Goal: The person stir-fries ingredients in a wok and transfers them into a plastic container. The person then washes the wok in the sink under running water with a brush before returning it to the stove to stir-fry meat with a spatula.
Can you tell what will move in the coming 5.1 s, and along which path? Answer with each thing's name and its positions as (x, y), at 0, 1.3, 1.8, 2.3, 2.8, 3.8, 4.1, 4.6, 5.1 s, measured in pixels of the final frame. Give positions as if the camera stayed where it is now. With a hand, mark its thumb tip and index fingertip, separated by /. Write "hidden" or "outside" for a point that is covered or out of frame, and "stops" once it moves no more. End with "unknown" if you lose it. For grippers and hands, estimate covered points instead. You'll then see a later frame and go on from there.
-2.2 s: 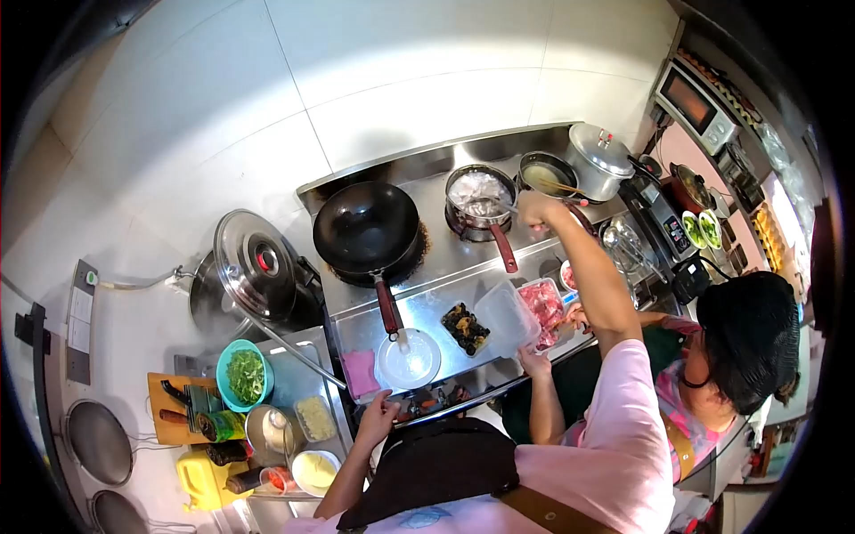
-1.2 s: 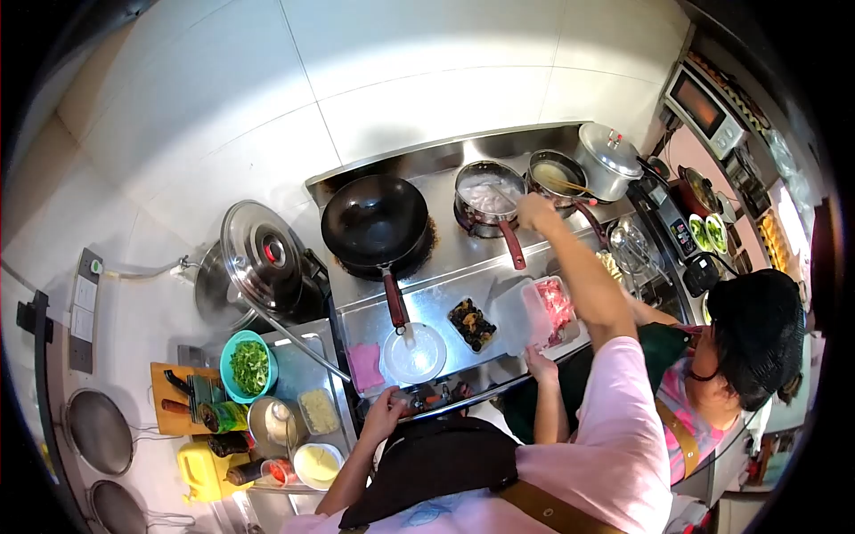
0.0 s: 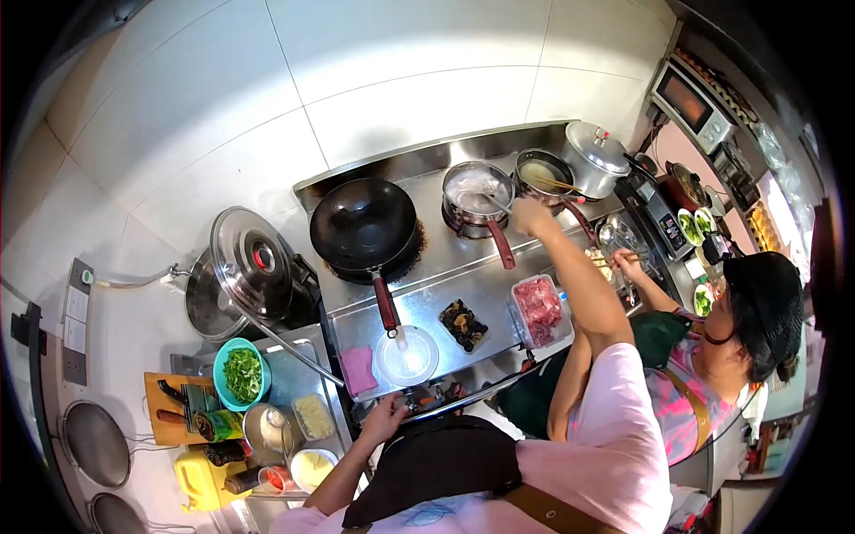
long metal spatula: (500, 204) (503, 199) (508, 210) (506, 201) (511, 191) (518, 234) (501, 255) (432, 256) (408, 243)
left hand: (406, 408)/(400, 395) (416, 412)/(409, 399) (416, 409)/(409, 397) (419, 407)/(412, 393) (416, 409)/(408, 396) (422, 400)/(417, 386) (427, 403)/(423, 388) (418, 404)/(410, 391) (400, 414)/(392, 403)
right hand: (521, 222)/(520, 218) (526, 220)/(531, 223) (533, 225)/(531, 221) (528, 223)/(528, 223) (517, 221)/(516, 228) (508, 271)/(511, 259) (498, 290)/(494, 277) (447, 295)/(441, 290) (428, 243)/(438, 246)

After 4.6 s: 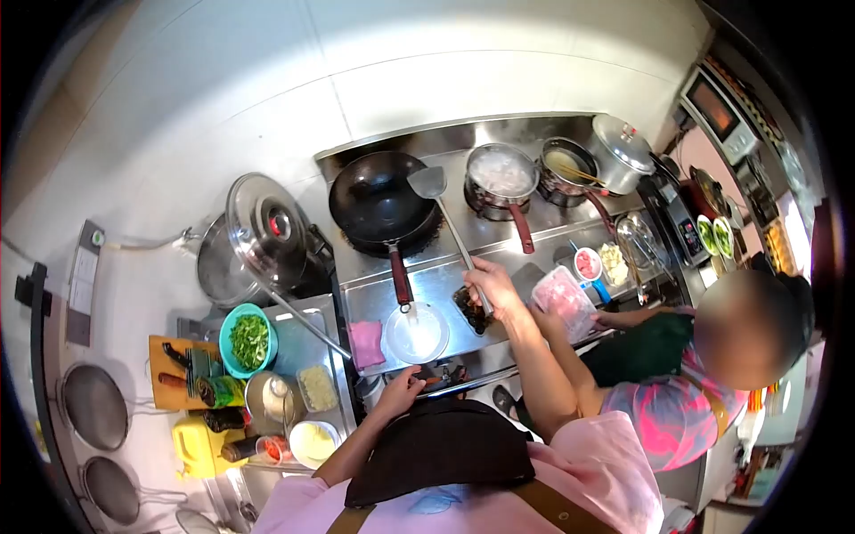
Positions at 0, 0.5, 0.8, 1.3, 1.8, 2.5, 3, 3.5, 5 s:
long metal spatula: (453, 232) (429, 217) (402, 213) (338, 186) (251, 449) (323, 297) (419, 219) (333, 201) (407, 250)
left hand: (425, 383)/(418, 369) (406, 391)/(398, 379) (391, 402)/(384, 392) (392, 407)/(380, 398) (386, 419)/(373, 413) (397, 409)/(386, 400) (396, 403)/(385, 393) (396, 418)/(387, 409) (437, 386)/(436, 385)
right hand: (465, 273)/(460, 267) (450, 219)/(460, 223) (427, 232)/(433, 235) (390, 199)/(386, 189) (305, 422)/(290, 413) (387, 320)/(384, 309) (450, 215)/(461, 218) (385, 229)/(383, 216) (426, 261)/(413, 272)

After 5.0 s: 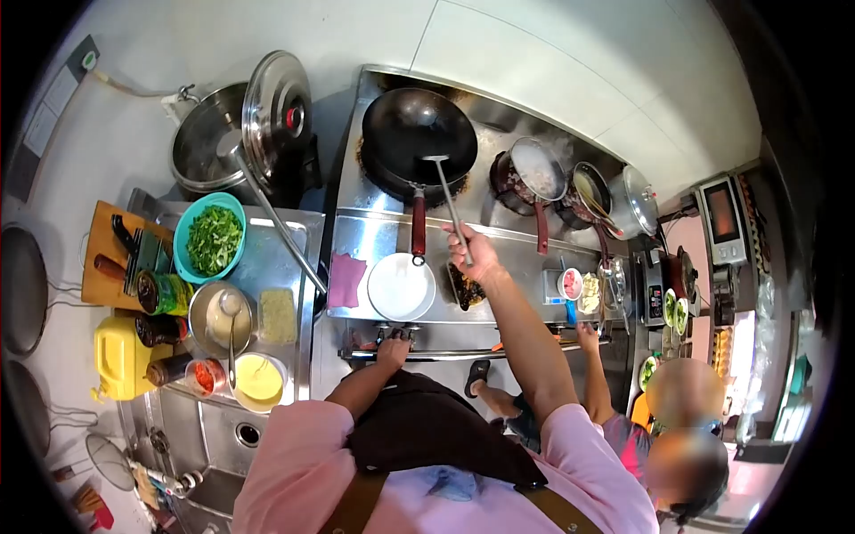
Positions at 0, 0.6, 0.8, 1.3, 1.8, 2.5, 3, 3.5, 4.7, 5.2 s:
long metal spatula: (449, 203) (440, 207) (439, 206) (437, 206) (436, 205) (446, 193) (449, 178) (471, 178) (307, 170) (219, 415)
small metal ladle: (231, 331) (231, 331) (231, 331) (231, 331) (231, 331) (231, 331) (231, 331) (219, 317) (234, 335) (222, 341)
left hand: (405, 349)/(402, 348) (402, 349)/(400, 344) (401, 350)/(400, 346) (400, 347)/(399, 347) (401, 350)/(401, 349) (384, 353)/(382, 342) (287, 348)/(287, 341) (192, 331)/(201, 333) (223, 366)/(226, 359) (226, 372)/(220, 364)
right hand: (463, 222)/(445, 228) (450, 240)/(445, 238) (447, 242)/(442, 241) (445, 243)/(441, 243) (441, 245)/(443, 239) (460, 242)/(459, 240) (470, 225)/(466, 225) (491, 227)/(489, 232) (401, 240)/(396, 226) (307, 402)/(298, 388)

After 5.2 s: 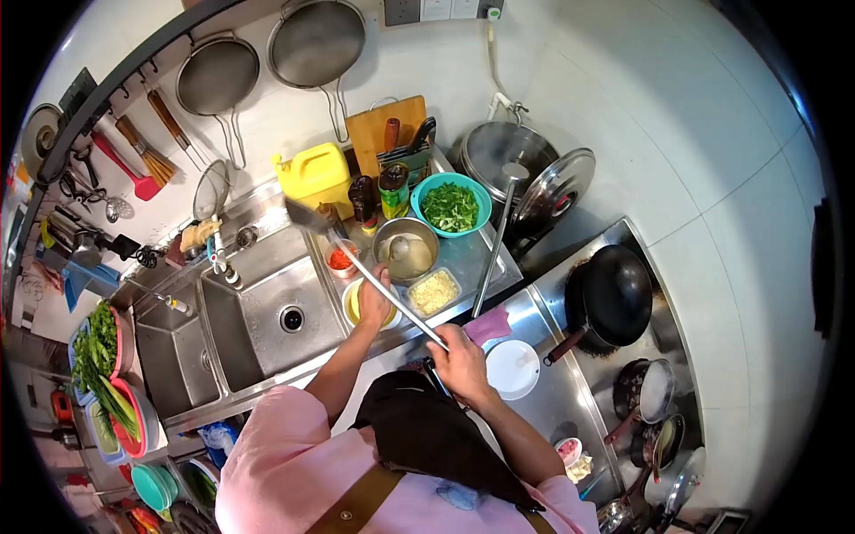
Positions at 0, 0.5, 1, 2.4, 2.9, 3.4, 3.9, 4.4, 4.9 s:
long metal spatula: (374, 280) (481, 279) (472, 290) (630, 366) (625, 366) (617, 367) (621, 370) (607, 343) (506, 298)
small metal ladle: (391, 259) (405, 267) (383, 252) (633, 308) (625, 303) (627, 301) (643, 307) (587, 276) (412, 261)
left hand: (386, 273)/(386, 266) (379, 269)/(388, 266) (350, 255)/(363, 255) (635, 322)/(639, 318) (637, 310)/(635, 308) (637, 314)/(634, 310) (642, 323)/(644, 315) (577, 266)/(580, 268) (383, 279)/(390, 273)
right hand: (433, 344)/(440, 331) (499, 364)/(502, 358) (487, 353)/(490, 342) (588, 409)/(599, 402) (584, 407)/(595, 401) (581, 406)/(594, 398) (589, 399)/(586, 398) (581, 388)/(575, 383) (510, 355)/(501, 344)

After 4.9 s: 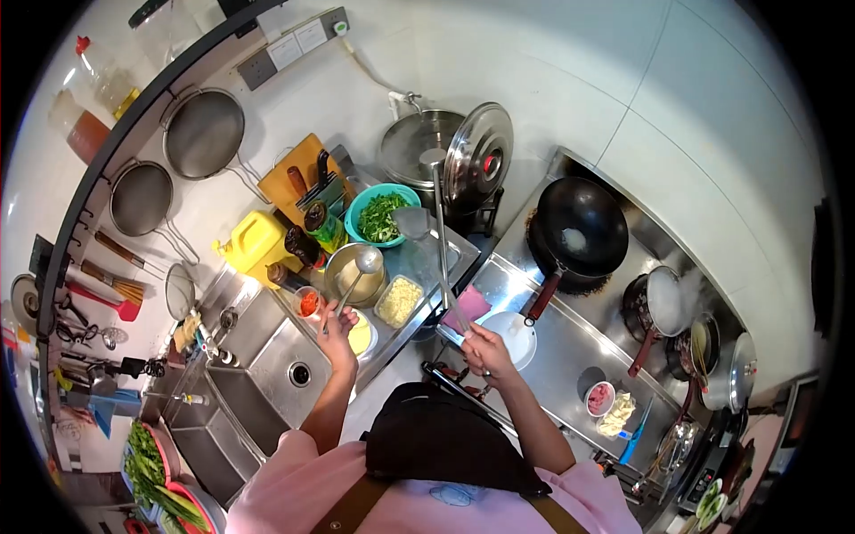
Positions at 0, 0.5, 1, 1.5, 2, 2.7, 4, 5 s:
long metal spatula: (442, 282) (596, 268) (581, 256) (626, 286) (642, 290) (597, 256) (598, 262) (603, 275)
small white bowl: (600, 398) (600, 398) (600, 398) (600, 398) (599, 398) (534, 329) (535, 199) (546, 389)
raw meat slices: (598, 398) (598, 398) (598, 398) (598, 398) (598, 397) (536, 328) (592, 223) (586, 242)
left hand: (329, 311)/(336, 302) (356, 316)/(353, 313) (425, 345)/(429, 333) (523, 390)/(525, 383) (591, 398)/(590, 384) (520, 332)/(522, 325) (521, 192)/(527, 196) (541, 382)/(542, 384)
right hand: (468, 333)/(458, 327) (609, 308)/(605, 313) (580, 293)/(576, 297) (653, 323)/(655, 321) (663, 318)/(660, 317) (583, 292)/(577, 294) (598, 307)/(602, 299) (617, 314)/(615, 301)

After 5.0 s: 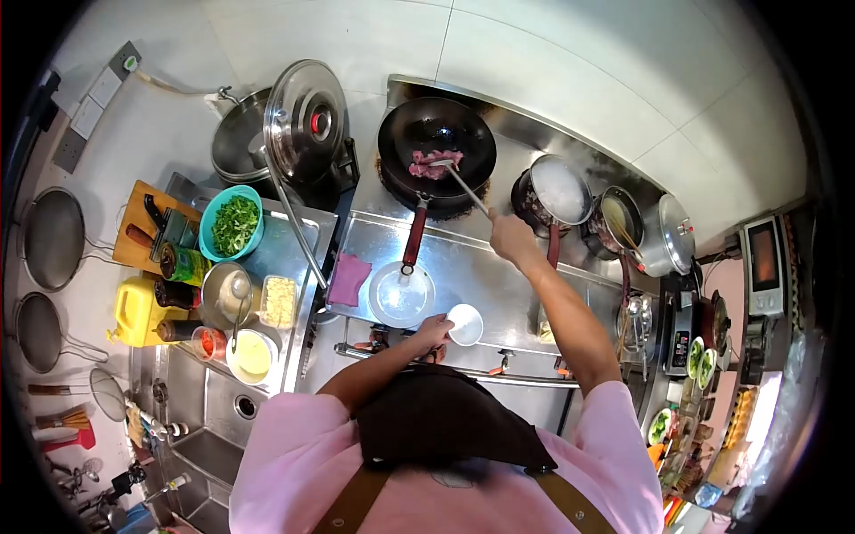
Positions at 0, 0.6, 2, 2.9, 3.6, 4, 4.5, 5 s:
long metal spatula: (468, 191) (474, 199) (506, 210) (488, 201) (460, 188) (459, 196) (461, 179) (459, 181)
small white bowl: (464, 324) (478, 309) stops
wide white plastic container: (402, 294) (402, 294) (519, 289) stops
raw meat slices: (434, 164) (443, 167) (474, 169) (429, 164) (411, 167) (395, 168) (404, 161) (421, 157)
left hand: (452, 322)/(456, 322) (405, 317)/(415, 325) (493, 285)/(490, 279) (356, 355)/(358, 357) (352, 344)/(353, 343) (346, 338)/(348, 334) (350, 339)/(351, 336) (367, 334)/(368, 333)
right hand: (499, 227)/(493, 213) (510, 238)/(504, 227) (535, 255)/(534, 244) (528, 231)/(529, 226) (491, 220)/(490, 213) (498, 230)/(499, 220) (488, 221)/(491, 221) (484, 218)/(485, 211)

